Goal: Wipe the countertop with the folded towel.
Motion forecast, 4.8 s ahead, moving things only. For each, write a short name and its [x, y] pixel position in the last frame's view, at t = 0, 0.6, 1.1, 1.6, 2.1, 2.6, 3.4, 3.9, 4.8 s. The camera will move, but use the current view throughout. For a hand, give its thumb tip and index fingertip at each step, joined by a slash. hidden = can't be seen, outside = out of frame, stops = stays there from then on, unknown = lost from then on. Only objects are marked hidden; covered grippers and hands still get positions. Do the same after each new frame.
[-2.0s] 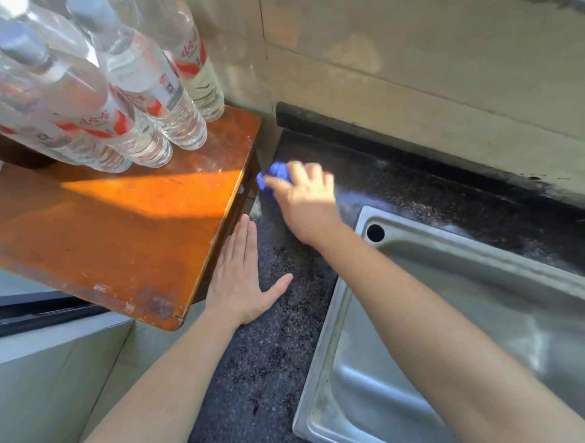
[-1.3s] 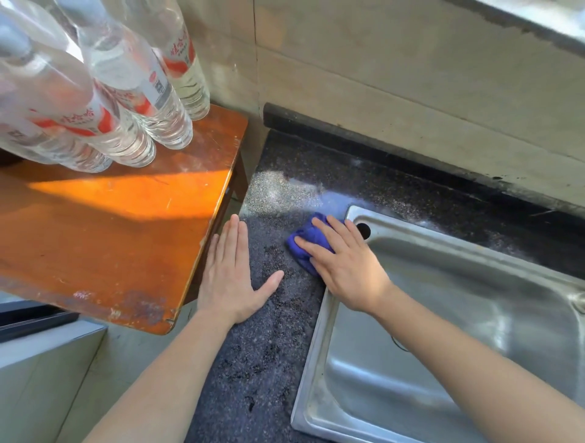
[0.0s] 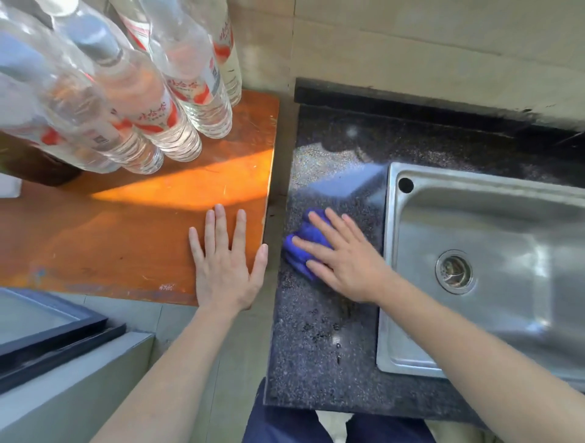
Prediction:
blue towel: [306, 245] [309, 266] [344, 215] [347, 187] [314, 266] [299, 362] [332, 326] [341, 333] [332, 410]
left hand: [260, 245]/[237, 212] [264, 247]/[235, 211] [273, 249]/[235, 209] [275, 247]/[238, 206] [268, 244]/[238, 207] [274, 250]/[237, 208] [287, 306]/[283, 264] [286, 304]/[284, 263] [282, 298]/[284, 264]
right hand: [311, 258]/[298, 234] [308, 284]/[299, 255] [330, 233]/[340, 202] [330, 197]/[345, 171] [306, 282]/[308, 252] [291, 385]/[292, 351] [327, 342]/[331, 314] [325, 350]/[336, 321] [328, 441]/[328, 406]

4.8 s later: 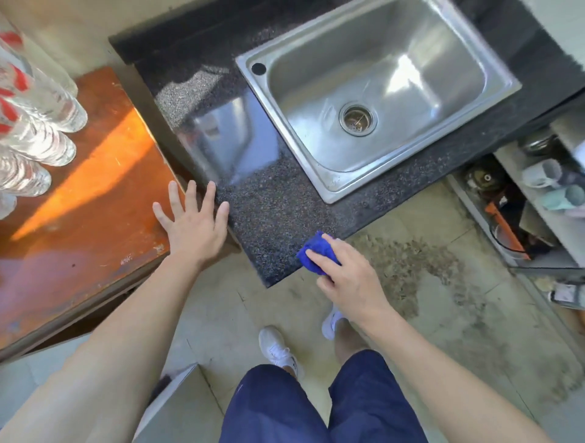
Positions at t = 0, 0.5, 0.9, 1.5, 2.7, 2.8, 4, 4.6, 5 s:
blue towel: [316, 252] [442, 149] [317, 225] [285, 252] [291, 250] [288, 244] [337, 233] [546, 71] [492, 27]
left hand: [222, 204]/[210, 184] [269, 202]/[247, 181] [260, 199]/[248, 182] [247, 193]/[243, 189] [192, 238]/[184, 222] [191, 233]/[183, 214] [206, 211]/[184, 197] [406, 74]/[393, 28] [409, 39]/[387, 11]
right hand: [327, 272]/[312, 253] [422, 160]/[438, 146] [326, 245]/[317, 229] [282, 279]/[274, 259] [299, 270]/[292, 258] [289, 259]/[280, 244] [354, 253]/[332, 236] [532, 87]/[529, 54] [495, 18]/[480, 19]

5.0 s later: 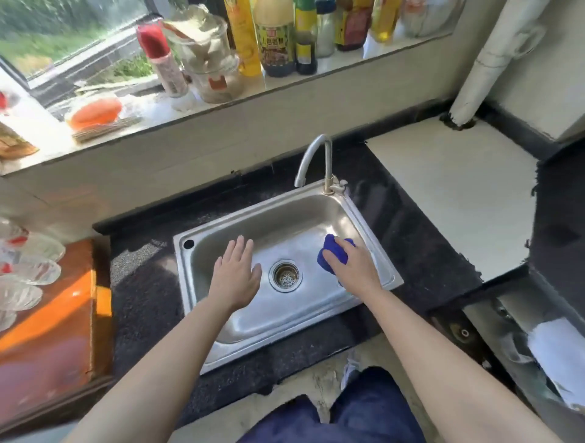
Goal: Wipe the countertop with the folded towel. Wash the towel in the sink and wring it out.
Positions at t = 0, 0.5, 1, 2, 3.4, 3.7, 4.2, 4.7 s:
blue towel: [333, 253] [313, 219] [271, 191] [201, 219] [314, 267] [314, 267] [314, 267] [310, 272]
left hand: [256, 262]/[247, 238] [269, 249]/[257, 234] [221, 247]/[210, 230] [179, 278]/[170, 262] [285, 259]/[276, 246] [289, 262]/[276, 246] [295, 268]/[279, 251] [291, 282]/[278, 269]
right hand: [327, 250]/[334, 240] [318, 213]/[314, 201] [272, 205]/[268, 198] [210, 234]/[199, 226] [332, 239]/[331, 233] [330, 189]/[348, 171] [328, 214]/[336, 187] [313, 268]/[315, 254]

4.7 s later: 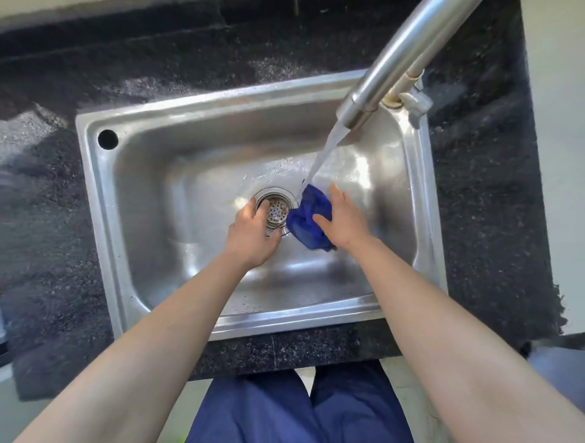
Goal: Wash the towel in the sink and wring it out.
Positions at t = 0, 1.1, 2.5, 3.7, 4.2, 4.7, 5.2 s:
blue towel: [310, 220] [285, 183] [283, 216] [274, 213] [283, 213] [271, 184] [305, 199]
left hand: [279, 228]/[264, 199] [265, 173]/[261, 178] [252, 193]/[256, 205] [256, 220]/[253, 208] [261, 208]/[258, 208] [245, 167]/[237, 178] [275, 182]/[277, 158]
right hand: [316, 215]/[325, 190] [324, 163]/[331, 183] [303, 202]/[305, 208] [285, 208]/[295, 191] [297, 189]/[304, 197] [304, 140]/[307, 169] [348, 161]/[347, 183]

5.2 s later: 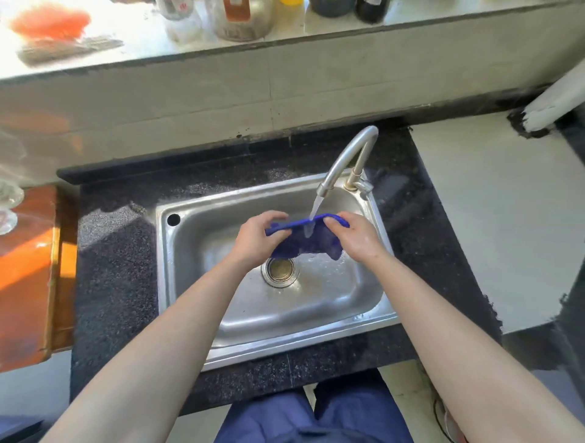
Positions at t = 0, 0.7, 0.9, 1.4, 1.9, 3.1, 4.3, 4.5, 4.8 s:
blue towel: [306, 237] [302, 248] [300, 246] [301, 244] [302, 234] [301, 228] [309, 231] [303, 241] [294, 247]
left hand: [288, 231]/[288, 218] [292, 232]/[293, 229] [283, 226]/[279, 214] [278, 228]/[277, 234] [296, 218]/[291, 205] [300, 234]/[288, 226] [292, 236]/[292, 221] [284, 243]/[285, 233] [283, 258]/[279, 242]
right hand: [328, 216]/[330, 229] [317, 231]/[321, 232] [306, 243]/[314, 236] [327, 236]/[320, 227] [295, 250]/[297, 225] [319, 231]/[322, 218] [325, 232]/[319, 220] [324, 251]/[319, 239] [305, 269]/[303, 242]

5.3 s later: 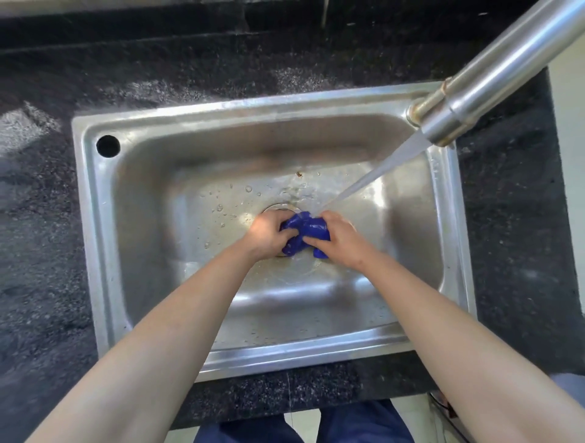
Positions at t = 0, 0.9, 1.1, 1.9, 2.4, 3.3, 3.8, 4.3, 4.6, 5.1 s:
blue towel: [304, 233] [299, 228] [309, 214] [321, 238] [329, 227] [309, 235] [302, 259] [329, 253] [329, 239] [318, 215]
left hand: [289, 234]/[291, 233] [294, 239]/[295, 219] [299, 214]/[286, 213] [325, 271]/[291, 193] [300, 245]/[303, 239] [276, 228]/[274, 222] [289, 226]/[300, 219] [365, 294]/[321, 218] [333, 271]/[328, 259] [333, 262]/[327, 204]
right hand: [306, 239]/[315, 229] [309, 239]/[307, 220] [315, 230]/[325, 199] [339, 244]/[331, 225] [361, 234]/[357, 224] [353, 241]/[345, 244] [340, 315]/[307, 277] [379, 206]/[356, 216] [400, 193]/[382, 203] [330, 240]/[355, 147]

